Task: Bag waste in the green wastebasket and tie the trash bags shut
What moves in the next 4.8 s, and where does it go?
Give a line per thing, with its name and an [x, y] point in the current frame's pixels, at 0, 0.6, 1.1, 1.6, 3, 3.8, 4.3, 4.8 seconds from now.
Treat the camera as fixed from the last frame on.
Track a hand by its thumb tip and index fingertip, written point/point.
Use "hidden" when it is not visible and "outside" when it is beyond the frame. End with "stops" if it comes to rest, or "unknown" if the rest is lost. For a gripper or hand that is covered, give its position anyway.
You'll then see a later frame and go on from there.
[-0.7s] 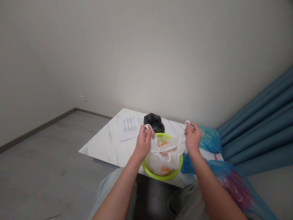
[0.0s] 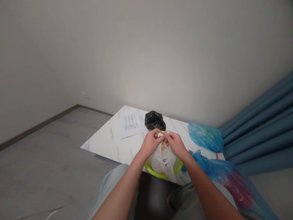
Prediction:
white plastic bag with orange print: [163, 159] [164, 159] [162, 157] [160, 156] [165, 157] [133, 114] [116, 134] [105, 140]
small crumpled blue bag: [198, 159] [198, 159] [198, 159] [198, 159] [198, 159] [194, 164] [198, 160] [207, 150]
left hand: [166, 136]/[163, 135] [165, 137]/[164, 135] [159, 136]/[161, 137] [155, 134]/[155, 136] [166, 134]/[165, 129] [102, 75]/[97, 68] [111, 122]/[109, 119] [130, 130]/[122, 121]
right hand: [164, 133]/[164, 140] [166, 130]/[167, 131] [169, 139]/[162, 139] [168, 139]/[166, 142] [169, 136]/[168, 134] [191, 162]/[191, 150] unknown

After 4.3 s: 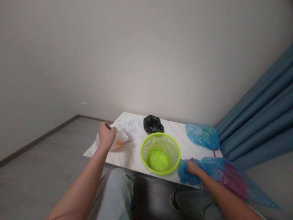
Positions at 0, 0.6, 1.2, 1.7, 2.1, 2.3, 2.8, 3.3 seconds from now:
white plastic bag with orange print: [116, 137] [107, 145] stops
green wastebasket: [160, 154] [160, 154] [160, 154] [160, 154] [157, 156] [164, 159] [176, 157] [163, 150]
small crumpled blue bag: [191, 154] [194, 143] [163, 144] [160, 157] [164, 149] [166, 147] [160, 151] [153, 156]
left hand: [111, 128]/[109, 124] [128, 133]/[120, 126] [159, 148]/[163, 138] [160, 150]/[162, 143] [145, 142]/[142, 138] [148, 144]/[149, 144] [158, 149]/[157, 150] [147, 141]/[149, 141]

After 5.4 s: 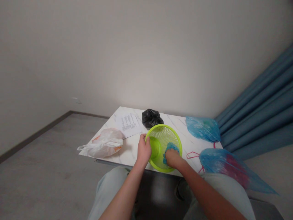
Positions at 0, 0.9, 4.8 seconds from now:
green wastebasket: [163, 147] [178, 149] [167, 150]
small crumpled blue bag: [170, 152] [162, 147] [195, 142]
left hand: [148, 137]/[149, 137] [161, 141]/[160, 141] [152, 139]/[147, 138]
right hand: [168, 160]/[165, 160] [160, 138]/[155, 138] unknown

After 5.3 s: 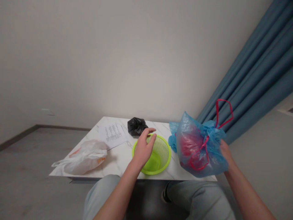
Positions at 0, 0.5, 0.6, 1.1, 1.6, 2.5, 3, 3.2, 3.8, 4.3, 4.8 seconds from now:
large blue bag with red drawstring: [200, 147] [161, 137] [160, 139] [152, 139] [149, 142] [145, 146] [151, 139] [151, 141] [156, 141] [153, 142] [157, 142]
left hand: [155, 136]/[156, 132] [156, 130]/[160, 119] [153, 129]/[155, 117] [145, 125]/[145, 126] [149, 128]/[146, 126] [134, 120]/[136, 125] [132, 127]/[135, 123] [127, 125]/[130, 124] [133, 125]/[131, 124] [142, 128]/[136, 127] [144, 134]/[144, 132]

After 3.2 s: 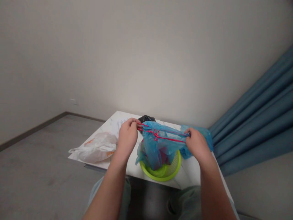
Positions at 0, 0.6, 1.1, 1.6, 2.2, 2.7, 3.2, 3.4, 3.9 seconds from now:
large blue bag with red drawstring: [161, 145] [167, 146] [164, 147] [168, 147] [171, 146] [167, 144] [170, 148] [170, 148] [161, 155]
bundle of red plastic strips: hidden hidden hidden hidden hidden [162, 156] [164, 157] [163, 159] [158, 162]
left hand: [138, 124]/[141, 123] [144, 125]/[142, 124] [153, 129]/[147, 126] [155, 136]/[155, 134] [163, 138]/[161, 140] [137, 130]/[136, 128] [148, 139]/[151, 133] [146, 140]/[144, 143] [131, 145]/[135, 142]
right hand: [190, 138]/[184, 132] [194, 121]/[193, 127] [185, 128]/[184, 126] [202, 125]/[200, 128] [193, 124]/[194, 124] [208, 121]/[204, 132] [221, 124]/[217, 129] [212, 124]/[211, 128] [181, 148]/[181, 152]

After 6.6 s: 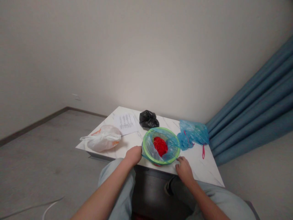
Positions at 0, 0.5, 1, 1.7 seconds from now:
large blue bag with red drawstring: [161, 150] [162, 154] [163, 157] [163, 149]
bundle of red plastic strips: [161, 146] [159, 148] [160, 151] [177, 121]
left hand: [139, 155]/[141, 155] [157, 136]/[160, 137] [155, 139]/[157, 136] [159, 134]/[159, 135]
right hand: [180, 164]/[177, 161] [159, 143]/[158, 137] [157, 150]/[157, 149] [182, 122]/[182, 121]

